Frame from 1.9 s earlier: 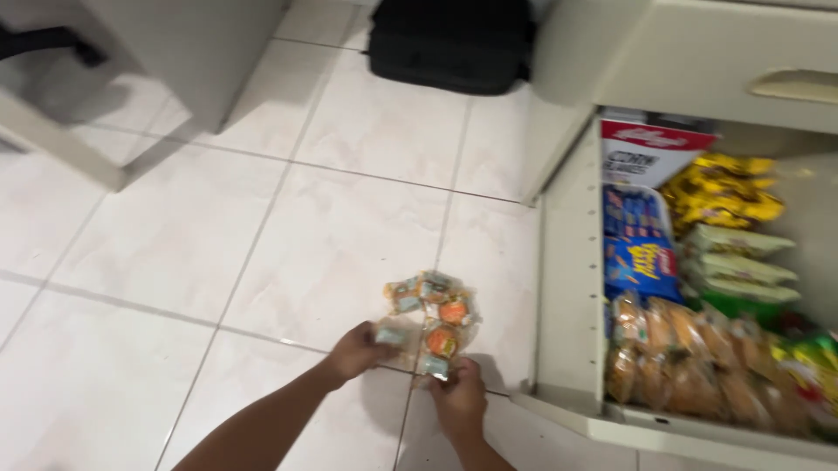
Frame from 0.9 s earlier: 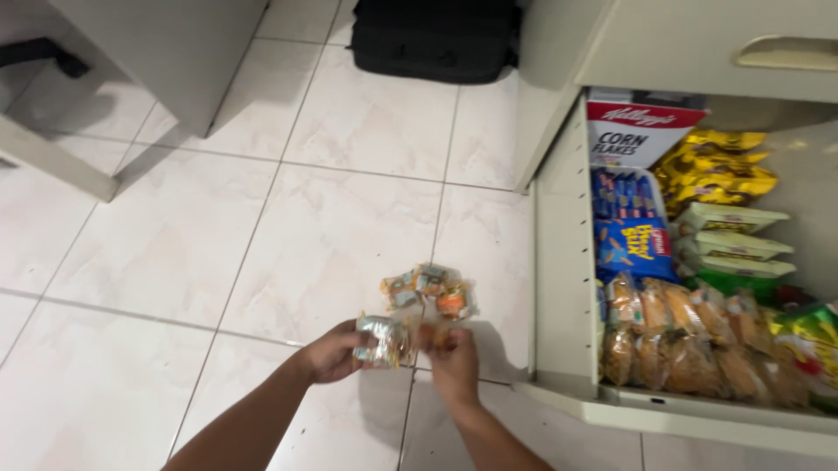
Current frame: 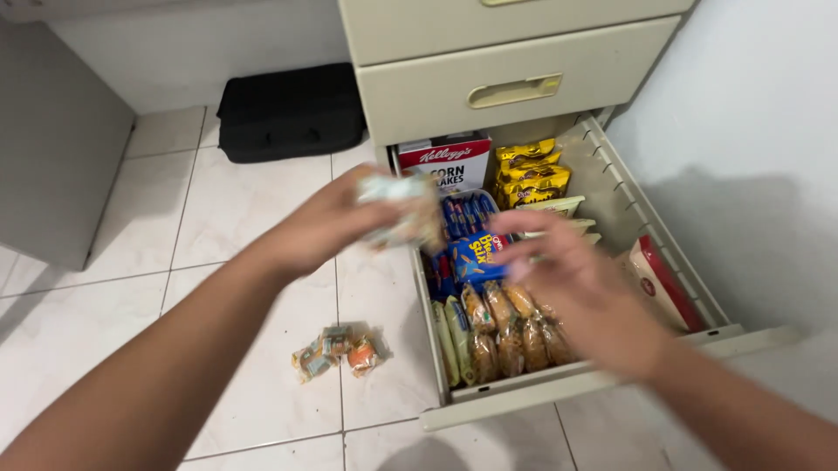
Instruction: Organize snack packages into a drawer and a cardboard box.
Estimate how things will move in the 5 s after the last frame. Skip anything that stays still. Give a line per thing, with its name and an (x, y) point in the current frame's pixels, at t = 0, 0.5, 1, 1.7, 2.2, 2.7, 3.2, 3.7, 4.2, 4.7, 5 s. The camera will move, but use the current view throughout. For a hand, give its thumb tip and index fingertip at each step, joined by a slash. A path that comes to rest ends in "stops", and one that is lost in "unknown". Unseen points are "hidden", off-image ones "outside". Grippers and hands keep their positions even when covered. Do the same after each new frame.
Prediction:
bunch of clear-wrapped biscuit packets: (401, 212) (473, 193) (466, 210) (456, 188) (439, 207) (426, 194) stops
bunch of clear-wrapped biscuit packets: (337, 353) (337, 353) (337, 353) (337, 353) (337, 353) (349, 350) (353, 348) (342, 350) (343, 353) (349, 367) (346, 371)
left hand: (400, 212)/(401, 189) (489, 209)/(448, 168) (447, 236)/(466, 189) (447, 213)/(449, 188) (321, 294)/(309, 279) (309, 347)/(303, 330) (310, 364)/(306, 333) (318, 371)/(306, 351) (320, 370)/(301, 357) (315, 381)/(314, 354) (315, 386)/(312, 359)
right hand: (513, 268)/(500, 226) (490, 223)/(485, 196) (471, 228)/(469, 206) (439, 226)/(449, 180) (463, 230)/(460, 189) (420, 221)/(410, 169) (292, 368)/(292, 310) (283, 389)/(290, 329) (325, 370)/(330, 333) (353, 367)/(347, 341) (356, 373)/(349, 349)

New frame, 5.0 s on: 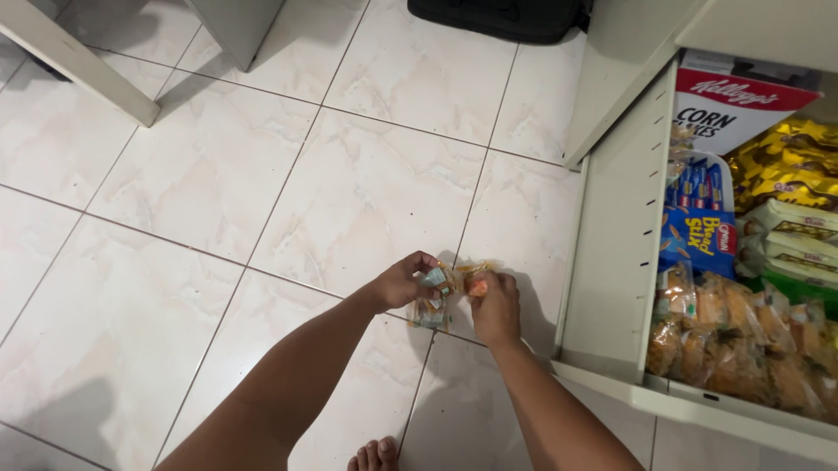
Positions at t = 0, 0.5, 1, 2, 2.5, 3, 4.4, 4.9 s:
bunch of clear-wrapped biscuit packets: (449, 288) (442, 280) (437, 274) (632, 128) outside (803, 154) (757, 168) (744, 164)
left hand: (437, 296)/(440, 268) (432, 274)/(442, 258) (436, 250)/(447, 236) (581, 82)/(666, 69) outside (785, 196)/(799, 122) (749, 177)/(772, 144) (726, 221)/(762, 142)
right hand: (475, 301)/(478, 276) (455, 288)/(467, 268) (457, 286)/(468, 258) (680, 200)/(732, 138) outside (780, 189)/(819, 115) (799, 168)/(770, 136) (766, 160)/(749, 154)

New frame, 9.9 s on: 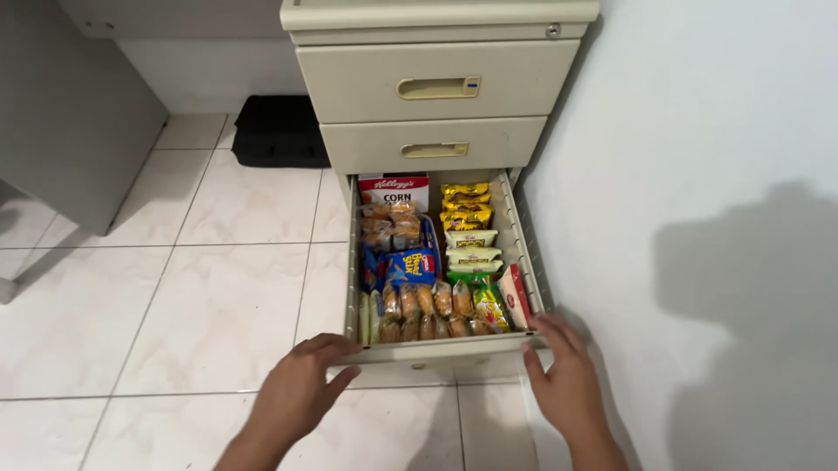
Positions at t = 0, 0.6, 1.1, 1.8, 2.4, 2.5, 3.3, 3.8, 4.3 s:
right hand: (530, 343)/(537, 317) (530, 348)/(528, 333) stops

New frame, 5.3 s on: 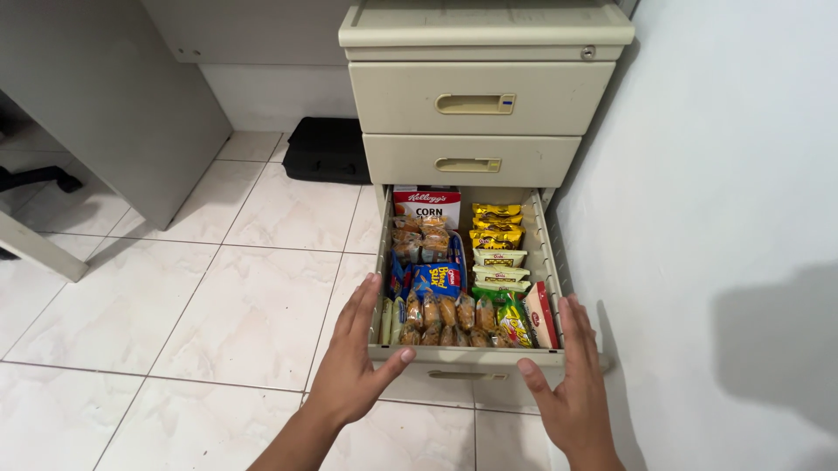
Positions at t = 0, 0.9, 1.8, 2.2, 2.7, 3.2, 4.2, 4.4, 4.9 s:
left hand: (413, 350)/(373, 275) (417, 354)/(378, 277) (417, 356)/(377, 277) (417, 357)/(377, 277) (418, 358)/(377, 276) (418, 361)/(375, 276) outside unknown
right hand: (522, 358)/(567, 300) (516, 362)/(557, 305) (516, 363)/(558, 309) (518, 362)/(560, 309) (524, 362)/(566, 311) (517, 367)/(561, 317) outside outside outside

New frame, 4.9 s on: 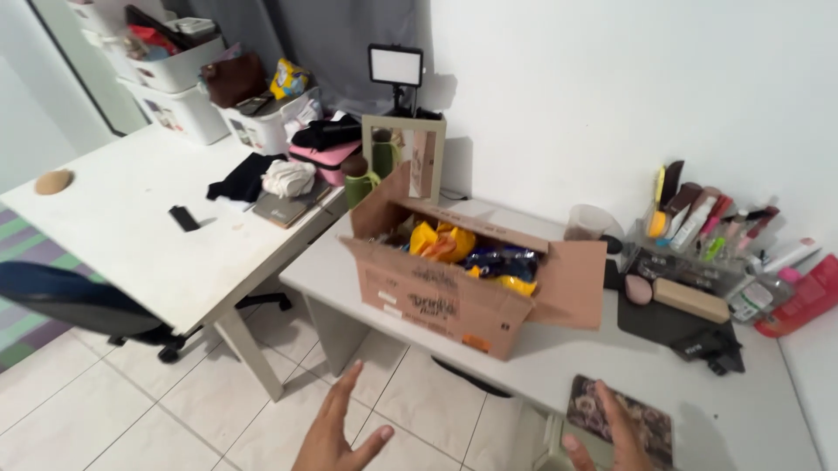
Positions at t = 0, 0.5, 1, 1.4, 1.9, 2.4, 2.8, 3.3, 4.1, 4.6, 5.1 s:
brown cardboard box: (448, 281) (448, 281) (503, 273) (500, 268) (485, 269) (480, 276) (490, 265) (484, 287) (481, 279) (485, 287) (495, 276)
crumpled yellow snack bag: (441, 241) (441, 241) (441, 241) (441, 241) (441, 241) (489, 274) (485, 259) (484, 264) (491, 245) (491, 245) hidden
left hand: (387, 429)/(357, 360) (443, 231)/(443, 230) (481, 212)/(491, 195) (497, 211)/(506, 190) (479, 214)/(488, 193) (464, 309)/(481, 297) (441, 209)/(442, 194) (453, 251)/(450, 259) (439, 215)/(444, 236) (475, 261)/(477, 251) (535, 238)/(549, 224)
right hand: (575, 421)/(600, 381) (622, 320)/(633, 312) (643, 325)/(659, 320) (559, 284)/(551, 281) (531, 298)/(528, 295) (511, 295)/(503, 270) (493, 287)/(486, 265) (502, 286)/(497, 277) (524, 266)/(514, 261) (519, 288)/(506, 272) (523, 283)/(516, 272)

